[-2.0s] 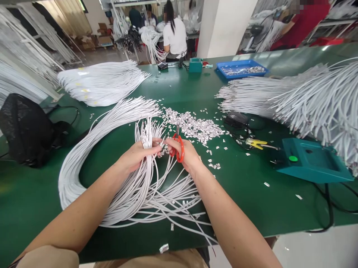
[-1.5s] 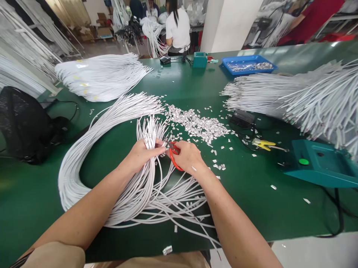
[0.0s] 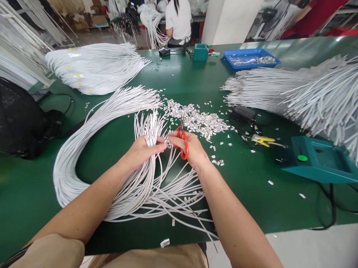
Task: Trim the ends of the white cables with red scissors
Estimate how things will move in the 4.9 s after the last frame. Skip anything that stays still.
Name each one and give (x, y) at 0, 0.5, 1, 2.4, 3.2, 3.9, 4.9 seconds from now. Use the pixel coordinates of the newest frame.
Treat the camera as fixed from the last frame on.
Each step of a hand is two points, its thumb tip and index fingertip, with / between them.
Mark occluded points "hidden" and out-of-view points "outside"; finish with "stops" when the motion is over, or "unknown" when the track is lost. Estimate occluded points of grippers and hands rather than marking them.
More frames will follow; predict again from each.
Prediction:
red scissors: (182, 139) (176, 141) (193, 133) (176, 145) (171, 146) (183, 140) (186, 136)
left hand: (168, 146)/(165, 144) (165, 144)/(155, 142) (166, 146)/(163, 142) (166, 139)/(164, 138) (164, 139)/(162, 140) (166, 139)/(164, 142) (166, 144)/(167, 140)
right hand: (169, 138)/(167, 138) (165, 142)/(165, 142) (179, 127)/(180, 131) (171, 144)/(179, 149) (170, 144)/(173, 149) (171, 139)/(171, 141) (173, 135)/(173, 137)

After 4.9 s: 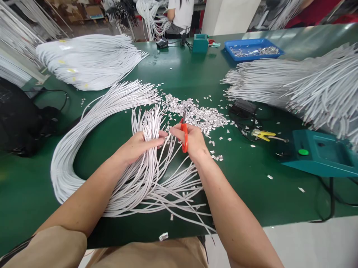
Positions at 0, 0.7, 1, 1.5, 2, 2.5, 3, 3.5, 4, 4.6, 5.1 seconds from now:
red scissors: (185, 131) (178, 135) (178, 134) (177, 141) (171, 143) (172, 143) (181, 134) (176, 135) (179, 134) (178, 133) (174, 133)
left hand: (164, 140)/(165, 136) (165, 140)/(165, 138) (165, 139)/(153, 140) (162, 138)/(152, 137) (161, 140)/(154, 139) (161, 137)/(151, 138) (162, 137)/(150, 137) (165, 141)/(156, 141) (164, 141)/(156, 139) (163, 137)/(153, 137) (162, 140)/(153, 141)
right hand: (171, 131)/(171, 132) (164, 134)/(167, 137) (165, 133)/(167, 136) (168, 139)/(174, 144) (170, 142)/(175, 148) (171, 142)/(175, 149) (168, 135)/(167, 137) (164, 136)/(162, 135) (166, 134)/(165, 134) (166, 133)/(164, 131) (165, 134)/(166, 134)

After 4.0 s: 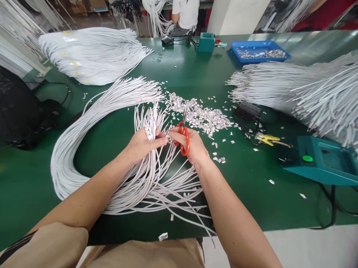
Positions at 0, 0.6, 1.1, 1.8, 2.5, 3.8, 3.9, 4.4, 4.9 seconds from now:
red scissors: (183, 135) (182, 133) (178, 133) (176, 138) (174, 142) (181, 135) (181, 135) (192, 129) (192, 130)
left hand: (167, 140)/(160, 138) (166, 137)/(156, 136) (165, 140)/(156, 140) (163, 133)/(162, 126) (164, 135)/(158, 132) (167, 138)/(168, 130) (169, 139)/(171, 131) (163, 136)/(164, 127) (163, 139)/(164, 129)
right hand: (170, 134)/(169, 133) (170, 132)/(167, 131) (168, 134)/(169, 134) (175, 136)/(181, 142) (170, 141)/(179, 148) (168, 135)/(167, 135) (169, 137)/(168, 136) (180, 127)/(182, 132) (183, 128)/(181, 129)

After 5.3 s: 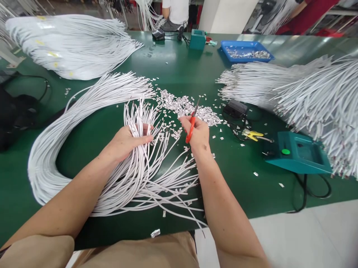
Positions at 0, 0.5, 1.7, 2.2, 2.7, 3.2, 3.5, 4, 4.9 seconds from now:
red scissors: (192, 121) (193, 122) (174, 137) (168, 140) (176, 136) (175, 131) (181, 127) (182, 126) (176, 128)
left hand: (155, 136)/(152, 129) (159, 137)/(155, 137) (160, 136)/(152, 135) (160, 135)/(152, 136) (159, 134)/(147, 135) (161, 138)/(149, 137) (159, 135)/(145, 136) (161, 142)/(158, 137) (158, 134)/(148, 135)
right hand: (180, 118)/(180, 122) (178, 116)/(178, 120) (164, 135)/(167, 140) (166, 139)/(172, 146) (165, 132)/(166, 134) (161, 131)/(162, 133) (164, 125)/(167, 132) (172, 121)/(173, 127) (163, 127)/(166, 130)

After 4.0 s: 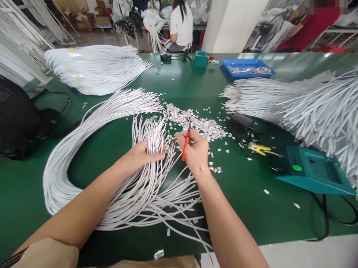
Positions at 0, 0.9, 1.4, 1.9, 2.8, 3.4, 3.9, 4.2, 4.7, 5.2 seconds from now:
red scissors: (187, 139) (181, 141) (174, 151) (174, 150) (183, 143) (179, 144) (174, 149) (179, 144) (183, 142) (175, 147)
left hand: (166, 154)/(163, 150) (164, 147)/(154, 147) (163, 146)/(156, 148) (163, 145)/(156, 144) (164, 148)/(154, 148) (167, 152)/(156, 151) (164, 149)/(154, 148) (164, 150)/(157, 149) (167, 153)/(164, 148) (166, 150)/(155, 148)
right hand: (177, 135)/(178, 140) (168, 140)/(171, 143) (171, 149)/(180, 157) (171, 149)/(177, 157) (168, 142)/(168, 144) (165, 143)/(170, 149) (162, 145)/(167, 151) (164, 140)/(167, 144) (173, 137)/(174, 141) (163, 144)/(163, 148)

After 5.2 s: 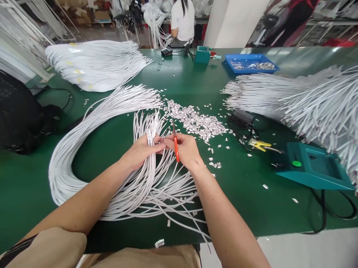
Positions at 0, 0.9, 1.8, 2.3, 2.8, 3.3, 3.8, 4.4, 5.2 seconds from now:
red scissors: (176, 142) (170, 147) (180, 140) (181, 139) (189, 134) (174, 145) (175, 143) (184, 138) (175, 142)
left hand: (167, 145)/(155, 144) (163, 143)/(152, 142) (165, 145)/(156, 143) (166, 145)/(154, 144) (164, 142)/(162, 134) (163, 142)/(163, 131) (163, 142)/(163, 132) (162, 149)/(166, 140) (164, 149)/(163, 147)
right hand: (164, 140)/(164, 143) (167, 145)/(173, 153) (166, 141)/(165, 141) (168, 138)/(167, 140) (175, 129)/(176, 138) (175, 143)/(176, 146) (174, 139)/(179, 148) (178, 134)/(177, 137) (162, 142)/(164, 144)

